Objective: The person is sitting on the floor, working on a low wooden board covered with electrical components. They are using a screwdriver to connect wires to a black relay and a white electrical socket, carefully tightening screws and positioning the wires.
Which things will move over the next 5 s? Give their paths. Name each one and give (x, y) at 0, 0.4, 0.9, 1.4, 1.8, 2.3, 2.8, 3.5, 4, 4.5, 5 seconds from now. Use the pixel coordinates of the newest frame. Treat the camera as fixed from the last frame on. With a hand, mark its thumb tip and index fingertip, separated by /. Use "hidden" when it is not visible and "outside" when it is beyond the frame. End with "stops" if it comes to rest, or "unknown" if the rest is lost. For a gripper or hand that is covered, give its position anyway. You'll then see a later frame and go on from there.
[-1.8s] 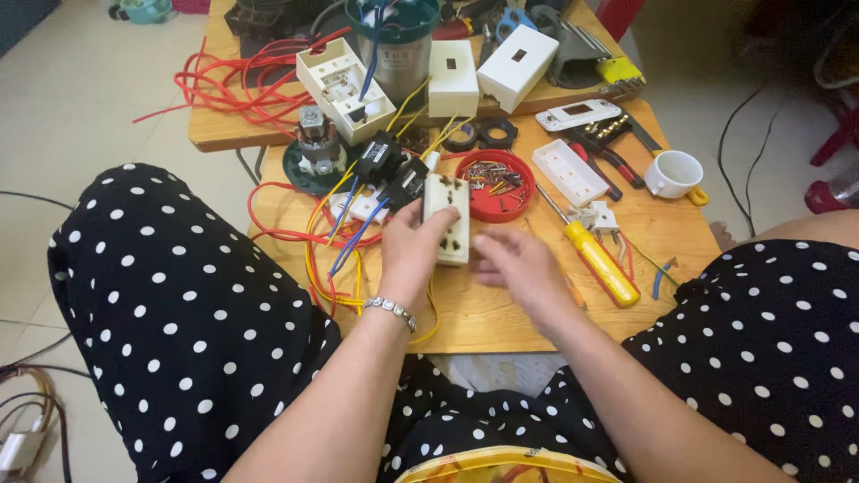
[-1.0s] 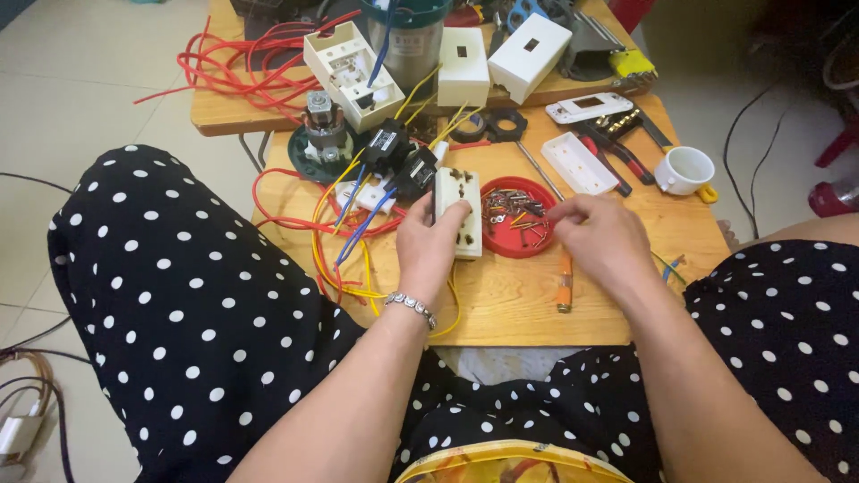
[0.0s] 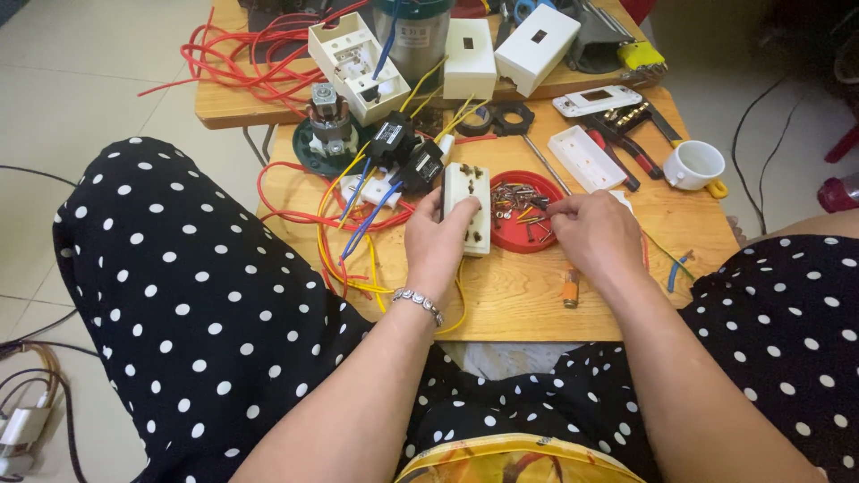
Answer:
left hand: (482, 201)/(448, 191) (487, 204)/(453, 191) (486, 197)/(456, 189) (488, 203)/(459, 186) (489, 205)/(457, 187) (482, 196)/(455, 187) (487, 198)/(462, 186) (487, 201)/(466, 189) stops
right hand: (560, 224)/(552, 217) (551, 224)/(544, 218) (525, 215)/(523, 216) (501, 233)/(502, 231) (488, 232)/(494, 231) (495, 222)/(504, 231) (497, 220)/(513, 247) (492, 238)/(504, 242) (493, 237)/(505, 240) (498, 234)/(508, 247) (495, 232)/(509, 246)

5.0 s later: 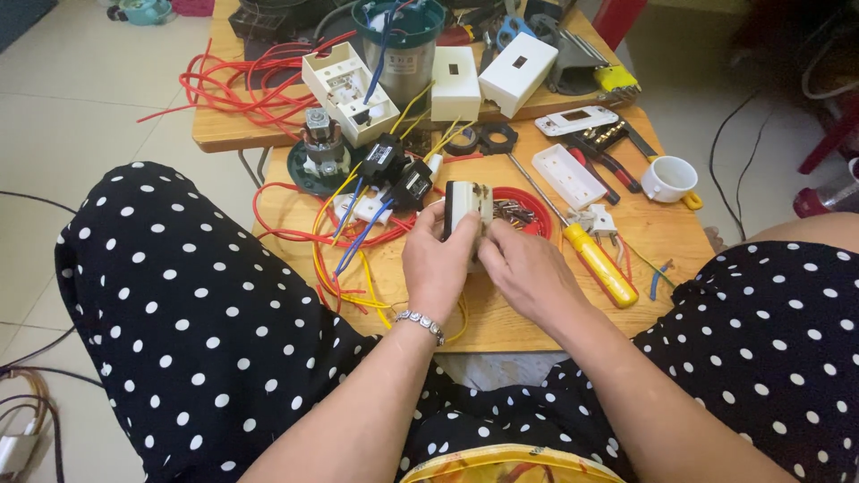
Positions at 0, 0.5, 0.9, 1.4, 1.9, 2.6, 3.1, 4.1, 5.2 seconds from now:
white electrical socket: (468, 220) (466, 216) (468, 215) (467, 216) (467, 217) (468, 219) (469, 218) (469, 214) (448, 225)
left hand: (477, 216)/(457, 205) (477, 215)/(456, 204) (475, 212)/(456, 203) (475, 211)/(456, 202) (476, 213)/(457, 204) (476, 217)/(454, 207) (478, 216)/(457, 206) (466, 196)/(454, 192) (457, 204)/(434, 206)
right hand: (482, 244)/(495, 258) (482, 241)/(491, 249) (484, 238)/(492, 249) (480, 240)/(489, 254) (483, 244)/(493, 251) (482, 250)/(492, 250) (483, 246)/(492, 255) (484, 225)/(486, 226) (538, 228)/(534, 220)

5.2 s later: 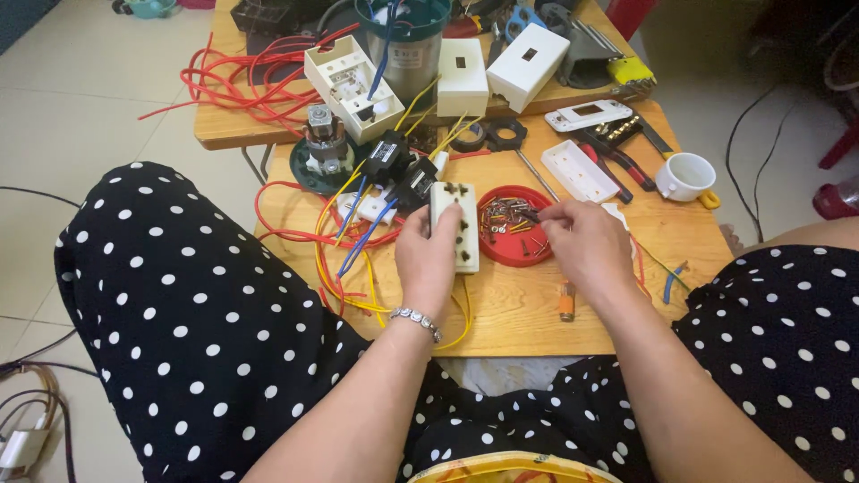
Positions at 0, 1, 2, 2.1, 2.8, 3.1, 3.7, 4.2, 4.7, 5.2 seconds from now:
white electrical socket: (455, 227) (470, 236) (472, 235) (470, 235) (471, 235) (477, 235) (485, 236) (478, 215) stops
left hand: (463, 206)/(440, 208) (476, 218)/(456, 215) (478, 217)/(457, 217) (480, 216)/(459, 217) (479, 216)/(458, 215) (490, 220)/(470, 214) (497, 222)/(473, 207) (494, 229)/(474, 197) (488, 231)/(469, 199) (487, 234)/(467, 200)
right hand: (547, 230)/(543, 222) (516, 253)/(510, 247) (520, 250)/(520, 246) (521, 249)/(521, 245) (530, 227)/(525, 215) (524, 215)/(520, 203) (515, 215)/(512, 207) (514, 214)/(514, 203) (505, 217)/(504, 213) (502, 225)/(501, 225)

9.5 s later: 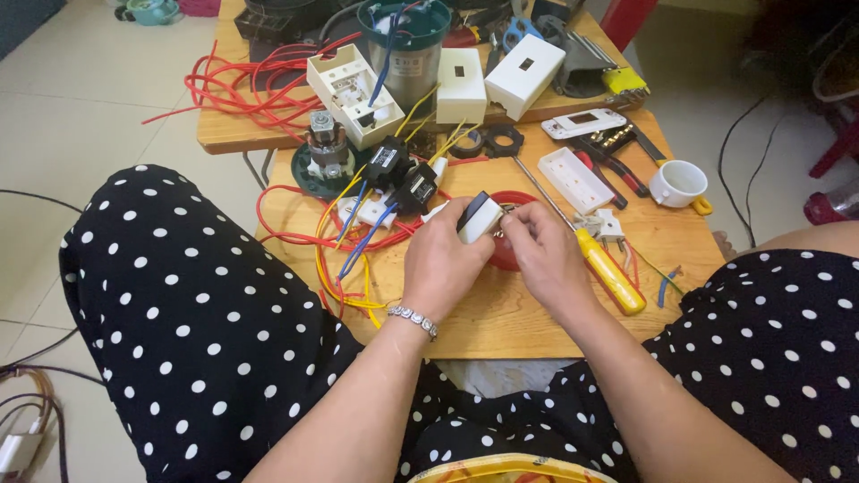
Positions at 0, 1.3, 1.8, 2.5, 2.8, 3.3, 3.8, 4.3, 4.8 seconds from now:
white electrical socket: (479, 220) (479, 221) (479, 223) (477, 222) (475, 221) (480, 223) (433, 218) (438, 228) (441, 223)
left hand: (488, 240)/(476, 206) (488, 241)/(478, 204) (485, 243)/(478, 206) (484, 244)/(481, 204) (484, 242)/(480, 202) (487, 244)/(483, 202) (447, 214)/(420, 189) (454, 217)/(433, 193) (460, 220)/(433, 195)
right hand: (508, 225)/(506, 231) (507, 225)/(507, 228) (504, 230)/(503, 233) (507, 226)/(500, 230) (501, 225)/(497, 226) (511, 225)/(501, 236) (573, 217)/(571, 214) (590, 236)/(584, 234) (551, 272)/(563, 267)

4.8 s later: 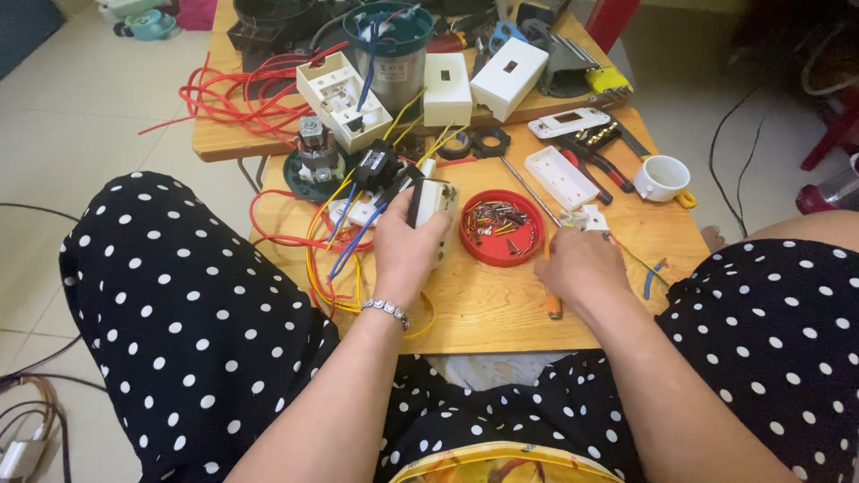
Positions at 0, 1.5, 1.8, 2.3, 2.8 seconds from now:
white electrical socket: (432, 219) (444, 233) (439, 213) stops
small orange screwdriver: (552, 279) (506, 230) stops
left hand: (450, 215)/(424, 191) (465, 225)/(439, 209) (456, 228)/(433, 202) stops
right hand: (543, 264)/(555, 260) (517, 246)/(515, 231) (516, 247)/(513, 233) stops

